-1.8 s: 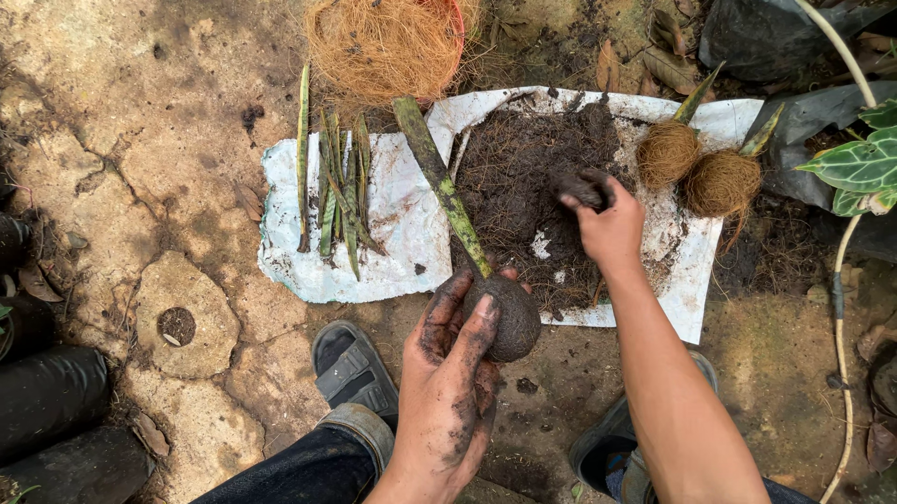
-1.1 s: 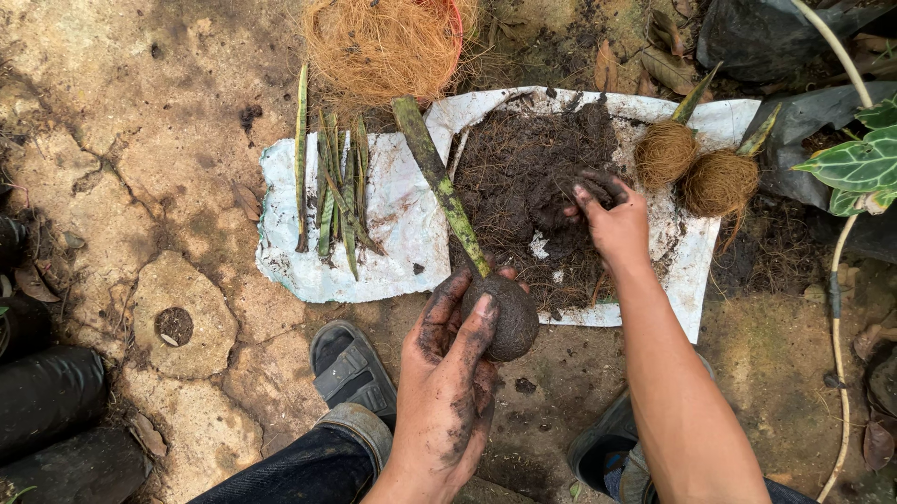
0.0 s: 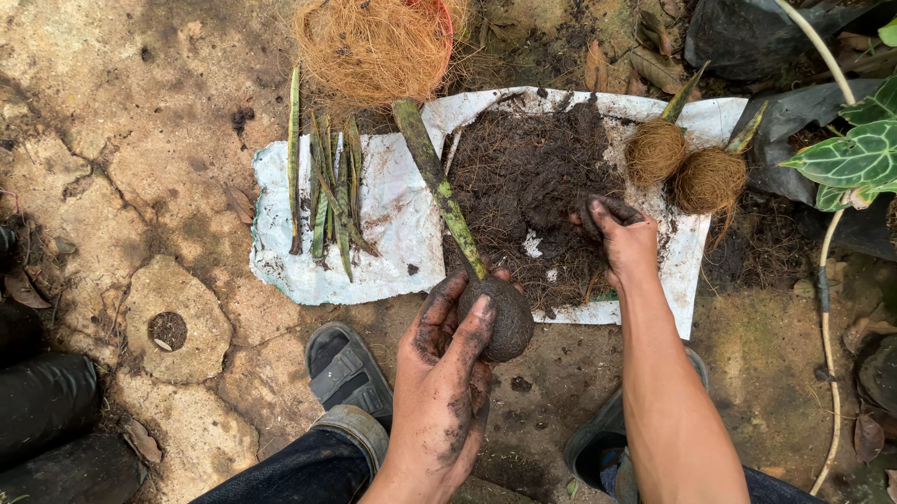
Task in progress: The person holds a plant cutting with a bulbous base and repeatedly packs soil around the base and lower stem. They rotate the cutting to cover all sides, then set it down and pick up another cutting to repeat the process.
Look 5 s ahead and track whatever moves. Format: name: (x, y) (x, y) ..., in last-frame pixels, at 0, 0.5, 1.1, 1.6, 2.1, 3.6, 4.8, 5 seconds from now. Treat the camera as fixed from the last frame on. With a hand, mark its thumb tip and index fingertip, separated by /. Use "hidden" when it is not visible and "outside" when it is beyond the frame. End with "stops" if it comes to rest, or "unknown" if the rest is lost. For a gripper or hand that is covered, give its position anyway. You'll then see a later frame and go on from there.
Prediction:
plant cutting with soil ball base: (496, 305) (494, 302) (491, 301) (452, 286) (443, 285) (458, 291) (490, 273) (498, 266)
clump of dark fibrous soil: (586, 216) (569, 198) (553, 204) (543, 207) (531, 207) (556, 193) (671, 187) (677, 220)
left hand: (482, 308)/(468, 278) (475, 306)/(465, 274) (473, 302)/(470, 270) (427, 285)/(425, 257) (414, 287)/(405, 257) (434, 294)/(427, 267) (466, 272)/(458, 227) (474, 266)/(467, 223)
right hand: (591, 198)/(588, 195) (559, 196)/(569, 171) (543, 198)/(546, 184) (521, 213)/(526, 183) (525, 205)/(521, 184) (547, 159)/(549, 153) (638, 204)/(662, 157) (701, 205)/(691, 183)

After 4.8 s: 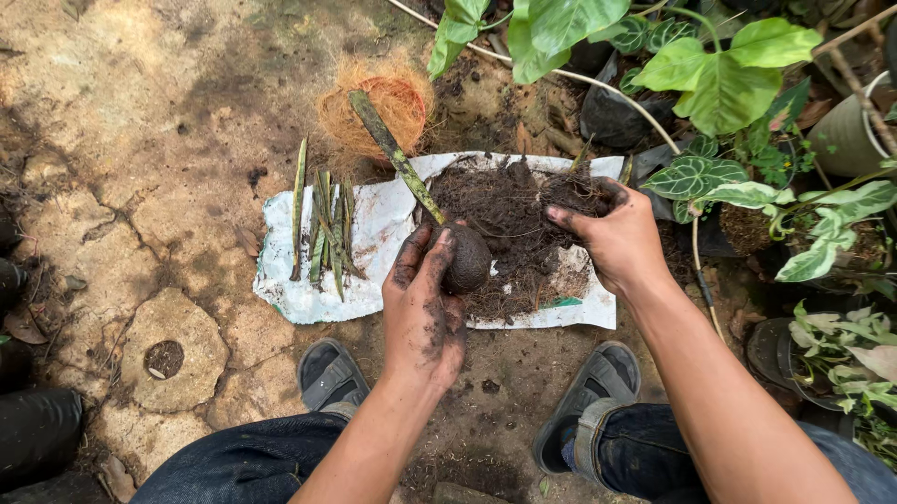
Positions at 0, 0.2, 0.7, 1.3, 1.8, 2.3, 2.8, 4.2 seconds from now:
clump of dark fibrous soil: (575, 200) (580, 219) (547, 228) (571, 226) (559, 233) (556, 232) (553, 215) (546, 218)
left hand: (444, 242)/(436, 224) (449, 240)/(442, 223) (425, 241)/(438, 225) (428, 240)/(448, 227) (430, 235)/(451, 224) (434, 237)/(445, 218) (452, 231)/(453, 214) (450, 234)/(445, 218)
right hand: (555, 211)/(567, 184) (591, 205)/(586, 196) (558, 225)/(555, 207) (581, 196)/(574, 192) (585, 193)/(570, 194) (573, 199)/(562, 201) (549, 223)/(557, 184) (543, 236)/(548, 200)

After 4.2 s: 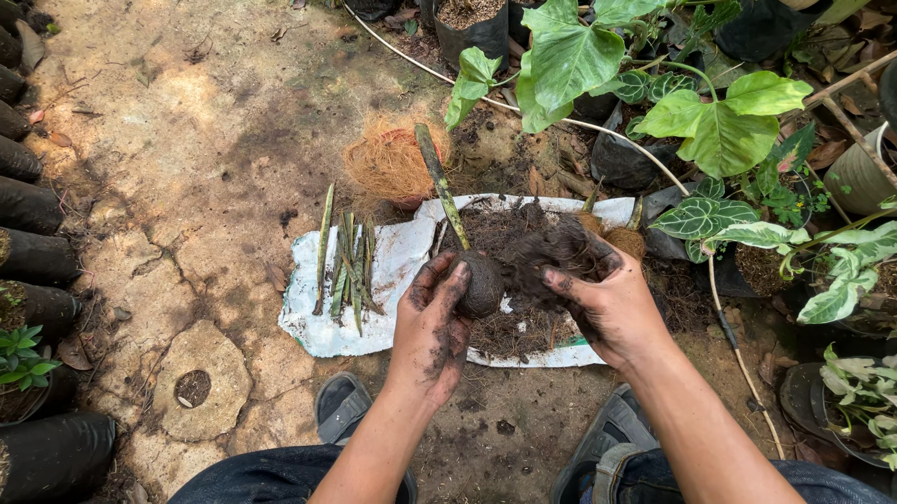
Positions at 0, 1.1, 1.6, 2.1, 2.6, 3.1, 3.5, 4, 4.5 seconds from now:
clump of dark fibrous soil: (552, 258) (562, 275) (574, 270) (581, 265) (560, 262) (570, 252) (564, 250) (553, 245) (560, 257)
right hand: (549, 275)/(554, 240) (559, 256)/(557, 258) (547, 272)/(559, 251) (559, 260)/(564, 250) (554, 266)/(554, 244) (552, 275)/(561, 231) (558, 265)/(563, 234) (566, 255)/(564, 240) (574, 253)/(572, 239)

